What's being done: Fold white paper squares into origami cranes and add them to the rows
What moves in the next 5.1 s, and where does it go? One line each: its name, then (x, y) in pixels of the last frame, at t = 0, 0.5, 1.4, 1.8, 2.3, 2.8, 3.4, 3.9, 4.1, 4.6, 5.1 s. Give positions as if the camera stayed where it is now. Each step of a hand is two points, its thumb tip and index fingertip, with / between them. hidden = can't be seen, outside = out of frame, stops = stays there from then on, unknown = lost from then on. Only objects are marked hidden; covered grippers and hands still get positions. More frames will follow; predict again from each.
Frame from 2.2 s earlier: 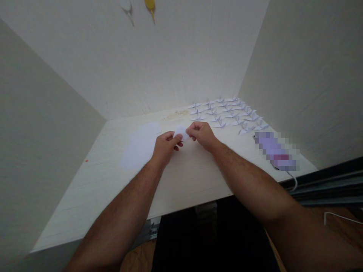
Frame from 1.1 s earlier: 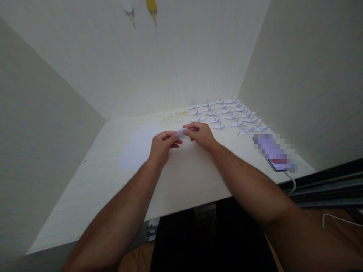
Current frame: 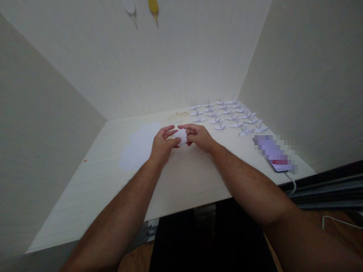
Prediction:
left hand: (182, 139)/(176, 129) (181, 138)/(175, 138) (178, 138)/(177, 139) (176, 138)/(176, 140) (176, 138)/(175, 139) (173, 138)/(172, 140) (174, 138)/(172, 139) (178, 136)/(175, 139) (179, 136)/(175, 138) (178, 136)/(175, 137) (180, 138)/(178, 139)
right hand: (187, 139)/(179, 128) (183, 134)/(183, 133) (183, 136)/(184, 135) (182, 137)/(182, 135) (182, 136)/(180, 134) (180, 140)/(179, 138) (181, 140)/(180, 139) (181, 137)/(182, 136) (180, 136)/(184, 136) (180, 138)/(187, 140) (177, 139)/(185, 142)

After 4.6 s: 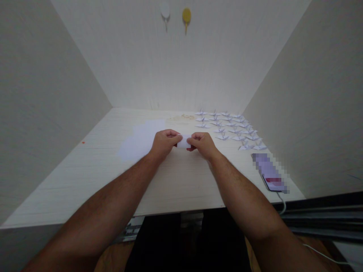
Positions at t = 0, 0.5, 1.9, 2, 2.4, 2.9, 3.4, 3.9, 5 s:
left hand: (183, 137)/(180, 137) (186, 139)/(183, 140) (186, 142)/(181, 144) (186, 142)/(180, 145) (186, 141)/(181, 144) (184, 136)/(183, 139) (180, 129)/(183, 134) (182, 140)/(180, 132) (187, 144)/(185, 132)
right hand: (185, 140)/(191, 143) (183, 140)/(189, 145) (183, 143)/(189, 147) (183, 143)/(190, 148) (184, 142)/(191, 149) (188, 137)/(192, 138) (188, 137)/(188, 136) (185, 144)/(184, 142) (190, 135)/(192, 137)

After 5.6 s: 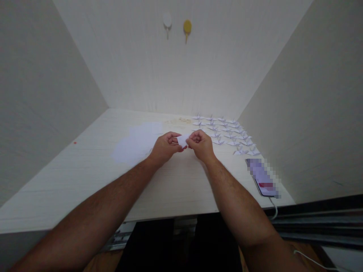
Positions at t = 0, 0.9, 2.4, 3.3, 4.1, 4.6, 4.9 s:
white paper square: (183, 141) (177, 140) (178, 142) (179, 145) (179, 145) (179, 147) (180, 139)
left hand: (185, 149)/(182, 138) (182, 142)/(177, 139) (184, 144)/(178, 143) (184, 143)/(181, 143) (182, 144)/(179, 144) (181, 144)/(179, 145) (181, 140)/(176, 140)
right hand: (187, 140)/(191, 139) (180, 145)/(182, 148) (182, 144)/(185, 147) (182, 144)/(185, 149) (185, 145)/(185, 148) (186, 145)/(187, 148) (183, 144)/(186, 144)

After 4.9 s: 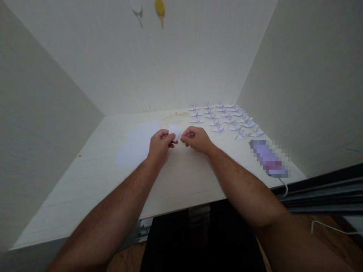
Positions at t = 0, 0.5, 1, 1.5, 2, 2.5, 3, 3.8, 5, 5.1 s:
white paper square: (176, 134) (178, 135) (180, 139) stops
left hand: (177, 135)/(173, 135) (180, 138)/(176, 139) stops

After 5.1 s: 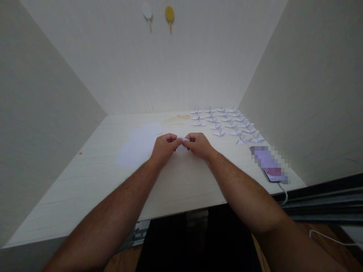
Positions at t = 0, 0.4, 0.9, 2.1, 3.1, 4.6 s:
white paper square: (182, 143) (182, 144) (181, 144) (180, 141) (181, 138) (181, 134)
left hand: (183, 139)/(179, 143) (183, 140)/(179, 143) (181, 138)/(180, 141) (176, 135)/(177, 137) (181, 138)/(178, 142) (182, 138)/(178, 136)
right hand: (181, 142)/(185, 145) (182, 143)/(185, 145) (183, 144)/(185, 145) (181, 141)/(185, 145) (182, 138)/(187, 141) (184, 135)/(185, 134)

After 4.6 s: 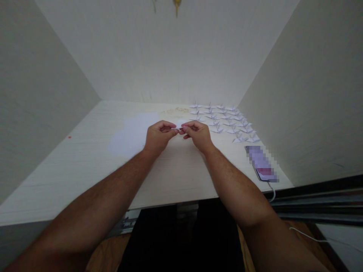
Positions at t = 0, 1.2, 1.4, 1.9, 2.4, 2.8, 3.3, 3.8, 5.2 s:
white paper square: (178, 126) (179, 130) (178, 130) (178, 133) (178, 133) stops
right hand: (181, 128)/(183, 127) (182, 130)/(185, 131) (179, 132)/(182, 131) (179, 130)/(183, 130) (179, 132)/(181, 131) (180, 133)/(182, 134) (180, 133)/(182, 136) (179, 134)/(181, 139) (177, 138)/(178, 144)

